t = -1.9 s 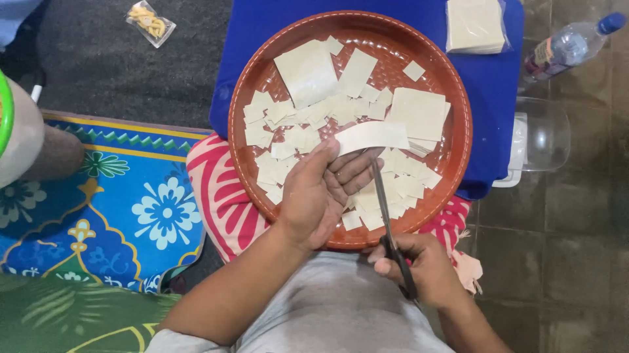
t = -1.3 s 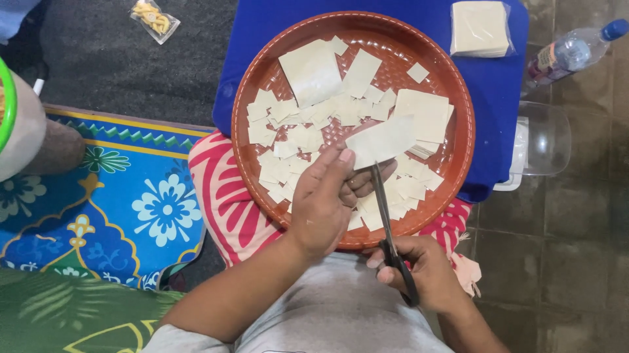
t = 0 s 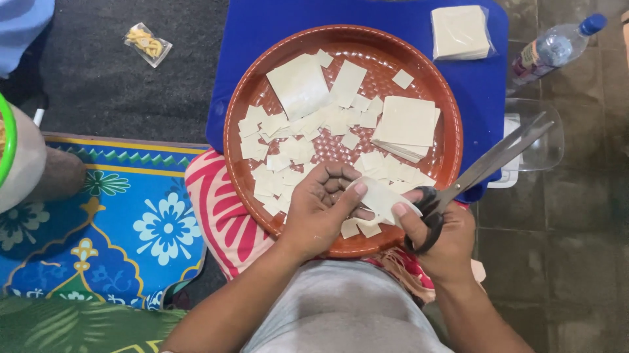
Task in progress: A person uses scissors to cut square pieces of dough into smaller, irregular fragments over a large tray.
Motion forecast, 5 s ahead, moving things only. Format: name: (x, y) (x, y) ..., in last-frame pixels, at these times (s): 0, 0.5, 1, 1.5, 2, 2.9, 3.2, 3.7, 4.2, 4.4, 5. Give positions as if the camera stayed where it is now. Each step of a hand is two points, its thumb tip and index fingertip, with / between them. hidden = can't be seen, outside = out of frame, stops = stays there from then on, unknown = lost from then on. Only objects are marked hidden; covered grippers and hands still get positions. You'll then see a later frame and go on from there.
black-handled scissors: (460, 186) (464, 187) (439, 194) (412, 239) (412, 244) (410, 236) (411, 242) (415, 242) (415, 242) (414, 242) (410, 239)
narrow dough strip: (385, 200) (385, 196) (361, 186) (356, 210) (354, 213) (360, 201) (356, 210) (351, 198) (352, 197) (355, 201) (360, 206)
left hand: (361, 187)/(358, 177) (365, 198)/(360, 180) (346, 173)/(351, 179) (351, 184)/(356, 203) (358, 193)/(339, 217) (354, 198)/(365, 188) (350, 201)/(362, 198) (344, 191)/(355, 189) (347, 191)/(357, 181) (350, 193)/(359, 182) (358, 197)/(366, 187)
right hand: (400, 209)/(409, 200) (407, 203)/(413, 199) (388, 219)/(395, 212) (415, 274)/(430, 271) (416, 275)/(438, 273) (407, 268)/(435, 270) (409, 272)/(436, 271) (417, 277)/(437, 278) (416, 277)/(433, 277) (415, 275)/(430, 276) (411, 274)/(417, 270)

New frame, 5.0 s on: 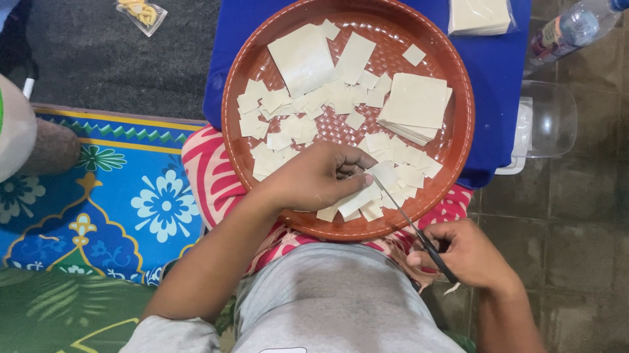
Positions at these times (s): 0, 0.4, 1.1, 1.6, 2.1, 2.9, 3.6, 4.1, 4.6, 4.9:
black-handled scissors: (414, 227) (413, 226) (414, 225) (410, 229) (407, 229) (406, 229) (404, 228) (427, 237) (467, 192) (493, 214)
narrow dough strip: (365, 191) (364, 192) (361, 196) (360, 171) (371, 176) (373, 183) (372, 183) hidden hidden hidden
left hand: (363, 182)/(372, 172) (363, 182)/(374, 174) (361, 178)/(379, 167) (351, 147)/(371, 132) (367, 150)/(386, 138) (371, 157)/(390, 146) (369, 155)/(387, 144) (328, 151)/(337, 135) (328, 132)/(337, 115) (339, 77)/(345, 72)
right hand: (413, 262)/(420, 259) (411, 261)/(424, 260) (408, 259)/(437, 262) (406, 266)/(435, 267) (399, 265)/(426, 266) (400, 265)/(427, 267) (396, 265)/(423, 267) (408, 252)/(429, 258) (433, 202)/(438, 217) (460, 211)/(448, 216)

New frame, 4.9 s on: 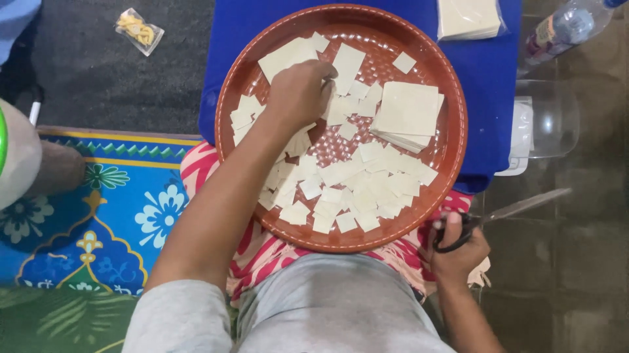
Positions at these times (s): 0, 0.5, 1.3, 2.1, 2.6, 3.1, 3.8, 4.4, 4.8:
black-handled scissors: (488, 217) (467, 222) (495, 216) (469, 278) (468, 211) (447, 198) (479, 213) (480, 208) (484, 210)
wide rectangular dough strip: (347, 68) (350, 60) (395, 213) (367, 250) (372, 235) (360, 213) (387, 203) (385, 212) (386, 216)
left hand: (325, 85)/(331, 79) (344, 80)/(341, 86) (358, 201)/(365, 192) (358, 216)/(352, 199) (370, 215)/(365, 210) (379, 212)/(370, 200) (377, 219)/(385, 200) (372, 231)/(381, 207) (375, 234)/(383, 209)
right hand: (455, 214)/(443, 219) (436, 222)/(430, 225) (403, 221)/(420, 196) (397, 310)/(383, 252) (392, 223)/(393, 208) (375, 215)/(386, 199) (391, 204)/(407, 193) (395, 224)/(404, 204) (396, 230)/(402, 205)

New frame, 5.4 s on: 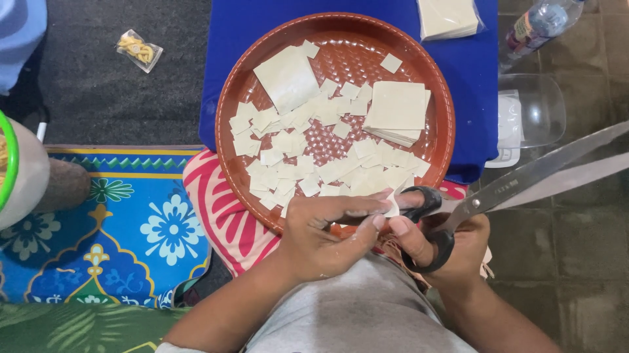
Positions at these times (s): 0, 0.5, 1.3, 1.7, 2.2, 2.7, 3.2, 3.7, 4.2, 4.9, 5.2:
black-handled scissors: (476, 204) (474, 208) (474, 216) (471, 211) (491, 187) (463, 179) (369, 213) (365, 215) (368, 213) (366, 210) (363, 212)
wide rectangular dough strip: (390, 207) (389, 210) (388, 214) (385, 217) (376, 211) (374, 206) (349, 159) (347, 161) stops
left hand: (377, 221)/(384, 205) (374, 222)/(381, 207) (376, 228)/(379, 208) (372, 222)/(378, 206) (359, 202)/(368, 190) (368, 186)/(372, 168) (322, 151)/(342, 145) (321, 155)/(344, 156) (321, 154)/(342, 163) (323, 164)/(339, 164) (325, 166)/(341, 160)
right hand: (402, 227)/(409, 204) (399, 231)/(409, 206) (396, 232)/(403, 211) (392, 225)/(400, 203) (412, 196)/(425, 181) (397, 208)/(410, 197) (353, 241)/(359, 246) (346, 243)/(361, 258) (350, 240)/(364, 254) (349, 236)/(366, 252) (347, 236)/(365, 254)

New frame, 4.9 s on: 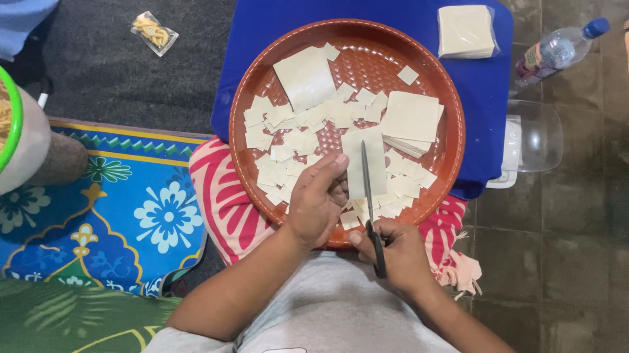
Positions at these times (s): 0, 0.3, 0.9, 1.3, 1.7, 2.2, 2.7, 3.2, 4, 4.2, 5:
black-handled scissors: (371, 214) (368, 215) (361, 232) (362, 234) (370, 243) (372, 239) (382, 235) (385, 234) (375, 233) stops
wide rectangular dough strip: (364, 163) (361, 165) (352, 186) (348, 193) (325, 138) (307, 144) (339, 179) (341, 180) (361, 186) stops
left hand: (339, 162)/(355, 164) (340, 165)/(356, 161) (345, 190)/(355, 182) (335, 194)/(349, 195) (306, 140)/(323, 142) (293, 145)/(306, 138) (327, 183)/(338, 167) (321, 180)/(341, 162) (344, 191)/(363, 181) (342, 191)/(349, 192) (341, 190)/(352, 190)
right hand: (352, 237)/(367, 255) (350, 237)/(367, 256) (348, 254)/(368, 275) (350, 259)/(358, 267) (357, 277)/(362, 269) (361, 271)/(362, 265) (369, 262)/(372, 265) (374, 257)/(381, 266) (359, 262)/(364, 259) (358, 265)/(363, 260) (359, 260)/(366, 264)

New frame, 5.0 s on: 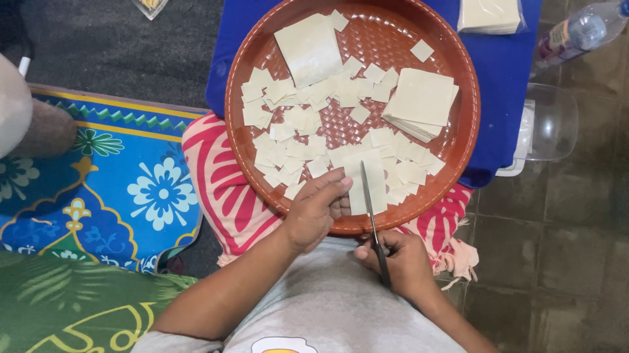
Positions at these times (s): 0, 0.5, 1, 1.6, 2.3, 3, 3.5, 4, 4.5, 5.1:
wide rectangular dough strip: (365, 181) (368, 181) (352, 131) (355, 131) (356, 131) (371, 147) (373, 150) (372, 151) (379, 159) (381, 163)
left hand: (344, 183)/(356, 183) (350, 182)/(366, 179) (335, 132)/(353, 125) (339, 132)/(355, 134) (341, 131)/(357, 128) (355, 147)/(369, 150) (358, 149)/(376, 148) (359, 152)/(372, 160) (366, 161)/(381, 165) (367, 164)/(384, 168)
right hand: (358, 254)/(364, 258) (359, 251)/(366, 257) (364, 266)/(368, 259) (365, 267)/(367, 263) (366, 266)/(370, 265) (369, 259)/(371, 259) (367, 263)/(369, 260) (365, 259)/(376, 265) (370, 262)/(372, 261) (369, 260)/(374, 260)

